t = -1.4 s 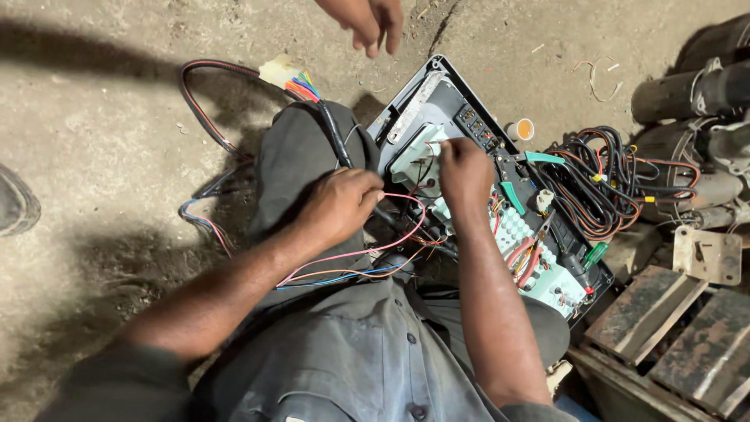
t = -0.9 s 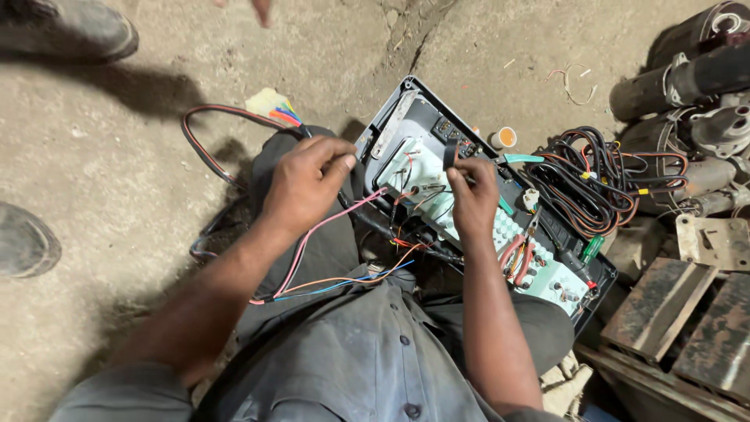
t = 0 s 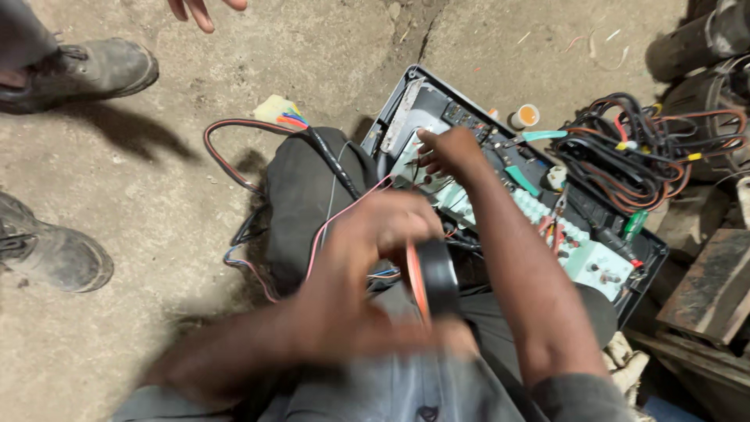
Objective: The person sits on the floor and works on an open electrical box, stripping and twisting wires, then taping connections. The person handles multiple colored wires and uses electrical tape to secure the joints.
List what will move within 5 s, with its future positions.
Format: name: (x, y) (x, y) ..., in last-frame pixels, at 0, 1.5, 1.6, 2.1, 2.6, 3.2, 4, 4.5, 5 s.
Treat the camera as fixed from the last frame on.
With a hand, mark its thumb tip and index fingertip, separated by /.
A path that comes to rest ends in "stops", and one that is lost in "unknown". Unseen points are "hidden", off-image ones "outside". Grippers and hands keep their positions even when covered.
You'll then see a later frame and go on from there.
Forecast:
roll of black electrical tape: (431, 279) hidden hidden (403, 135) (421, 161) (409, 155) (412, 145) (414, 143) hidden
left hand: (431, 356)/(402, 243) outside outside (399, 123)/(403, 134) (415, 153)/(410, 157) (413, 132)/(418, 149) (417, 125)/(418, 140) (417, 122)/(409, 145) (466, 118)/(443, 123)
right hand: (422, 136)/(424, 152) (418, 153)/(416, 159) (419, 154)/(417, 159) (422, 154)/(417, 158) (424, 161)/(418, 165) (434, 155)/(429, 163) (430, 149)/(426, 156) (434, 157)/(435, 161) (433, 148)/(439, 148)

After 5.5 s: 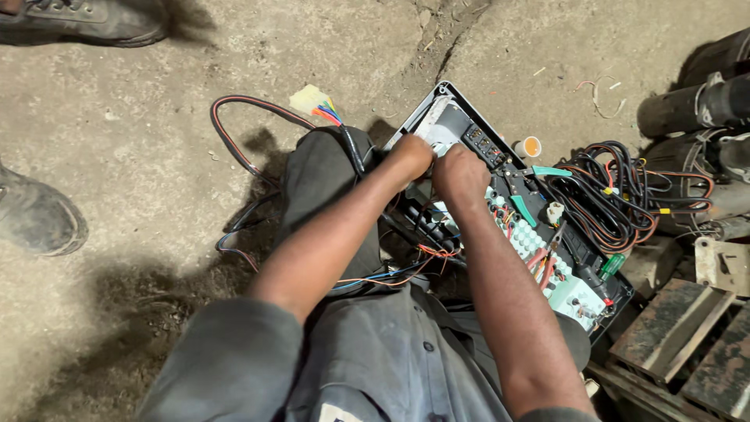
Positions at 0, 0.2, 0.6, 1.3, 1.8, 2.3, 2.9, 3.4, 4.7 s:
roll of black electrical tape: hidden hidden (441, 166) (427, 166) (414, 159) (420, 136) (426, 152) (433, 162) (420, 164)
left hand: (441, 146)/(437, 154) (441, 162)/(441, 166) (441, 168)/(441, 163) (435, 152)/(433, 157) (419, 152)/(416, 147) (411, 131)/(415, 116) (414, 143)/(431, 130) (422, 147)/(427, 130) (435, 151)/(433, 155)
right hand: (442, 157)/(455, 160) (444, 158)/(451, 163) (442, 173)/(449, 170) (445, 166)/(443, 149) (428, 158)/(430, 153) (424, 154)/(424, 146) (430, 149)/(429, 126) (433, 167)/(448, 149) (430, 180)/(433, 169)

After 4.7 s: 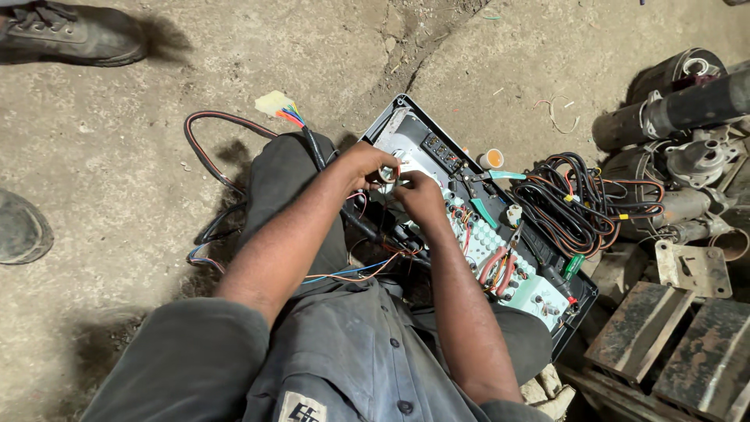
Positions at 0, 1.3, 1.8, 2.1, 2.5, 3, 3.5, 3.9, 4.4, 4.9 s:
roll of black electrical tape: (387, 173) (400, 159) (397, 157) (396, 172) (393, 174) (376, 160) (390, 147) (403, 157) (399, 169) (390, 170)
left hand: (401, 161)/(400, 165) (399, 161)/(394, 142) (392, 164)/(399, 145) (387, 168)/(389, 148) (392, 165)/(387, 156) (384, 154)/(383, 145) (378, 140)/(392, 132) (400, 166)/(395, 146) (392, 159)/(393, 147) (388, 157)/(387, 142)
right hand: (397, 188)/(400, 178) (395, 160)/(391, 148) (400, 156)/(404, 142) (405, 175)/(402, 162) (398, 177)/(400, 165) (400, 162)/(401, 151) (391, 156)/(392, 151) (392, 159)/(395, 150) (399, 168)/(399, 152) (384, 187)/(395, 159)

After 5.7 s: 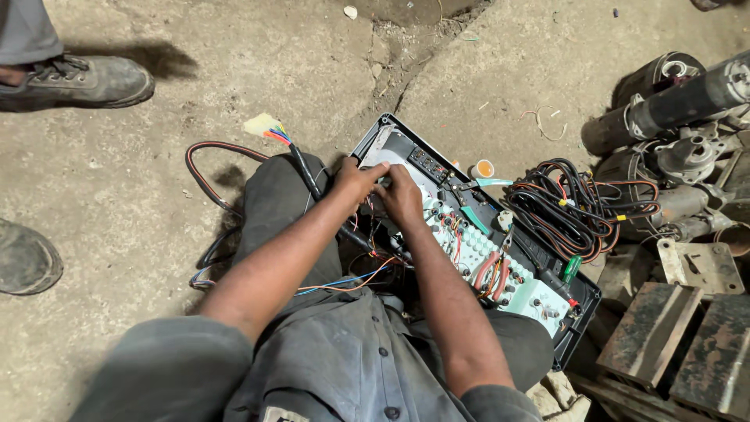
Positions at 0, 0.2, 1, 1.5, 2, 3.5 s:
roll of black electrical tape: (381, 179) (379, 178) (393, 171) (391, 187) hidden (374, 197)
left hand: (387, 162)/(363, 165) (383, 154)/(355, 141) (380, 170)/(382, 146) (386, 177)/(378, 164) (389, 184)/(388, 184) (388, 196)/(388, 197)
right hand: (371, 184)/(384, 169) (378, 179)/(385, 168) (396, 172)/(410, 147) (393, 189)/(402, 188) (374, 167)/(386, 183) (377, 180)/(372, 183)

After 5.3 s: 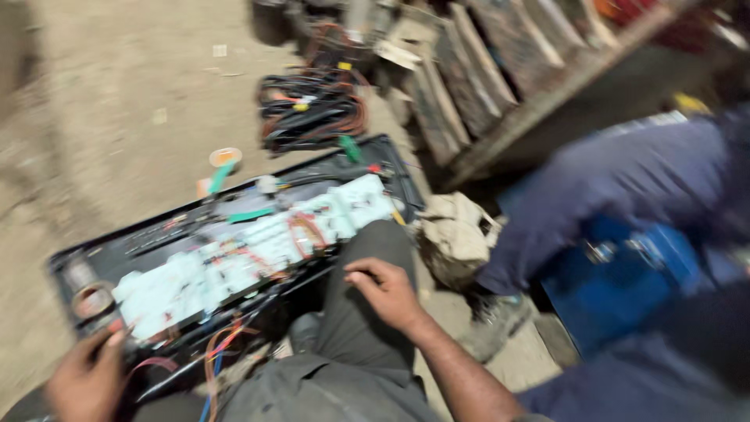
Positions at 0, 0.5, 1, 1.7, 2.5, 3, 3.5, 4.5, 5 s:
black wiring harness with cream connector: (182, 375) (182, 375) (182, 375) (21, 399) outside outside outside outside outside
small paper cup of tea: (225, 159) (225, 159) (225, 159) (225, 159) (225, 159) (225, 159) (225, 159) (233, 165) (239, 166)

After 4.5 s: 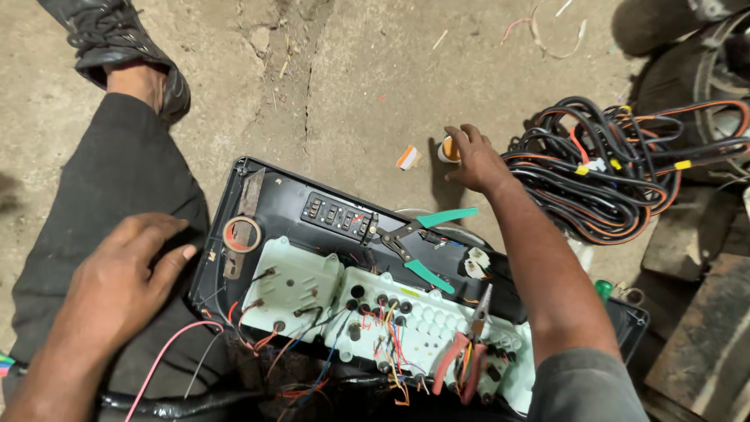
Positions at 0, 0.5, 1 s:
small paper cup of tea: (450, 149) (454, 153) (514, 153)
left hand: (187, 251)/(179, 227) (185, 270)/(179, 243) (170, 260)/(162, 238)
right hand: (451, 181)/(450, 129) (461, 170)/(452, 140) (518, 181)/(512, 128)

